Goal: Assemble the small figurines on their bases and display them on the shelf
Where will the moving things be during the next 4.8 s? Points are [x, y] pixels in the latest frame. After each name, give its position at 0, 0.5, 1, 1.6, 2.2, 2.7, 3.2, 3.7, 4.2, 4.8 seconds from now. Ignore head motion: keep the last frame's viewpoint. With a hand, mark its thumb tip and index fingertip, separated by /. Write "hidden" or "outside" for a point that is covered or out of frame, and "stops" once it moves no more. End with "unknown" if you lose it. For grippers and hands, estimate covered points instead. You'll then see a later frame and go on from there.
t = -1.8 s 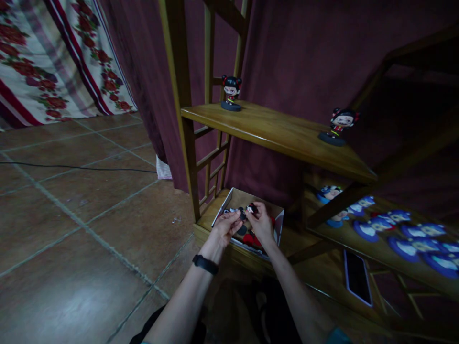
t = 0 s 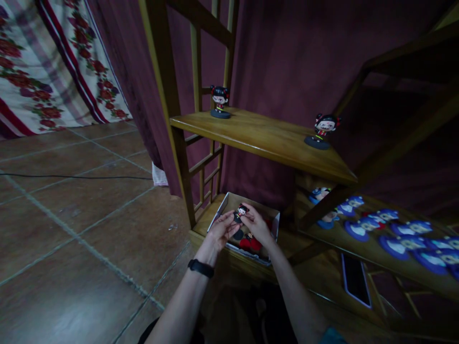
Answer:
left hand: [234, 216]/[235, 213] [236, 218]/[236, 213] [236, 218]/[236, 213] [235, 216]/[235, 208] [245, 220]/[240, 209] [246, 224]/[242, 212] [243, 222]/[240, 210] [243, 219]/[239, 209] [238, 218]/[236, 209] [243, 216]/[236, 207]
right hand: [243, 218]/[242, 205] [243, 217]/[244, 204] [242, 217]/[241, 206] [241, 215]/[238, 207] [241, 213]/[239, 211] [241, 217]/[239, 214] [242, 217]/[239, 212] [242, 215]/[241, 207] stops

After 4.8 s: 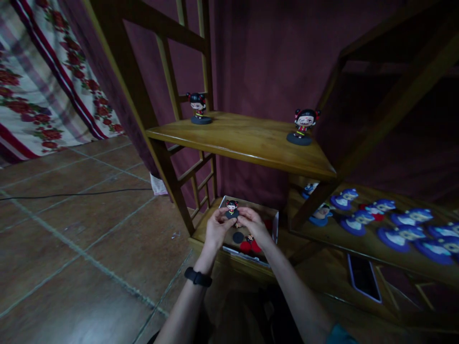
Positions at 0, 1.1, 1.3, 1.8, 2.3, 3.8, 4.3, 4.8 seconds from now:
black-haired figurine on a dark base: [231, 209] [236, 215] [236, 216] [228, 208] [229, 209] [205, 222] [176, 267] [160, 336]
left hand: [237, 220]/[231, 211] [232, 221]/[234, 214] [231, 222]/[235, 214] [233, 218]/[227, 211] [234, 219]/[228, 212] [218, 236]/[205, 225] [192, 301]/[184, 269] outside/[175, 322]
right hand: [238, 217]/[237, 211] [239, 216]/[238, 207] [239, 214]/[238, 207] [237, 213]/[234, 208] [234, 214]/[232, 212] [262, 261]/[257, 258] [256, 294]/[247, 291] [263, 304]/[251, 287]

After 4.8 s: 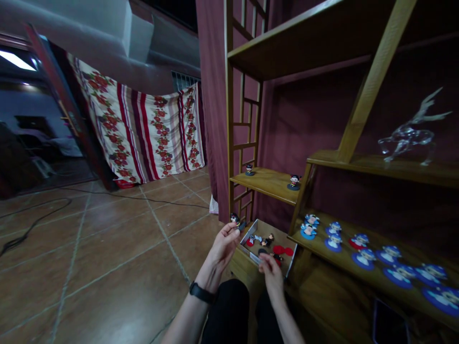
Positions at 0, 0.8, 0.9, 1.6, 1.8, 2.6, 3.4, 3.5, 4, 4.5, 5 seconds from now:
black-haired figurine on a dark base: [236, 222] [245, 224] [245, 224] [244, 222] [245, 224] [236, 220] [228, 219] [229, 219] [231, 222] [235, 223] [237, 224]
left hand: [240, 232]/[238, 224] [245, 235]/[243, 224] [245, 235]/[243, 225] [247, 232]/[243, 224] [242, 233]/[243, 225] [238, 231]/[235, 224] [225, 231]/[229, 224] [225, 232]/[230, 224] [225, 234]/[229, 228] [230, 235]/[233, 228] [233, 237]/[236, 229]
right hand: [265, 259]/[261, 255] [244, 230]/[246, 225] [244, 230]/[245, 225] [245, 227]/[246, 221] [245, 232]/[248, 221] [246, 228]/[244, 223] [240, 233]/[236, 224] [240, 234]/[235, 223] [236, 237]/[231, 227] [240, 238]/[235, 228] [242, 238]/[237, 230]

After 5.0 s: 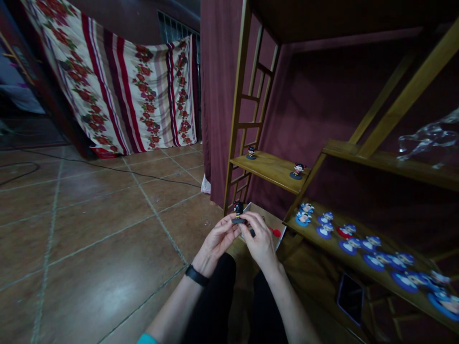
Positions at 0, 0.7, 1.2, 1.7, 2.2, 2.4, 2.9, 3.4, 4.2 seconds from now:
black-haired figurine on a dark base: [238, 211] [236, 210] [238, 210] [239, 208] [240, 209] [240, 210] [241, 210] [238, 206] [240, 200]
left hand: [233, 223]/[236, 216] [231, 223]/[233, 215] [232, 222]/[235, 214] [239, 220]/[236, 211] [244, 222]/[239, 213] [243, 223]/[238, 213] [242, 224]/[238, 214] [242, 218]/[235, 208] [243, 212]/[237, 200]
right hand: [244, 226]/[239, 217] [243, 225]/[240, 215] [243, 224]/[239, 216] [244, 223]/[241, 210] [246, 222]/[241, 213] [246, 223]/[242, 213] [245, 222]/[244, 211] [247, 220]/[246, 210] [251, 224]/[248, 219]

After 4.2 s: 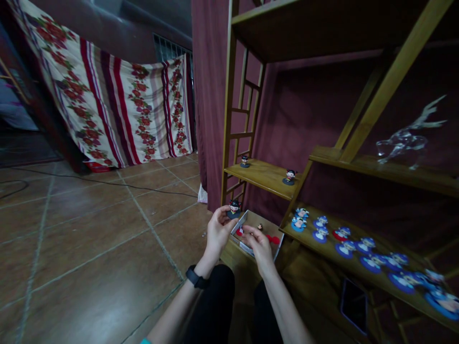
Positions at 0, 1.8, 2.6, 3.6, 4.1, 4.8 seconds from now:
black-haired figurine on a dark base: [235, 208] [235, 165] stops
left hand: [238, 220]/[231, 209] [238, 172]/[233, 167] [239, 170]/[233, 164] stops

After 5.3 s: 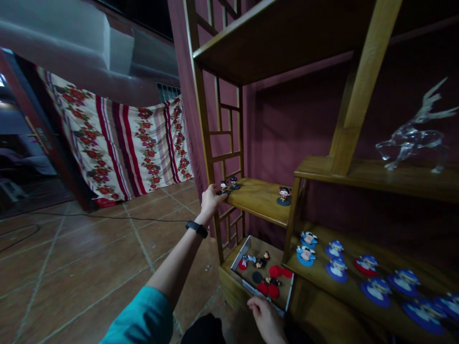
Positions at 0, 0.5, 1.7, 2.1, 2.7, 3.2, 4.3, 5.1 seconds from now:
dark round base: [257, 277] [257, 277] [257, 277] [257, 277] [257, 277] [257, 277] [257, 277] [258, 263]
right hand: [256, 305]/[247, 307] [256, 315]/[246, 315] [254, 320]/[244, 318] [254, 322]/[244, 318] [255, 311]/[246, 309] [261, 255]/[258, 255] [264, 258]/[261, 259] [258, 261]/[258, 260]

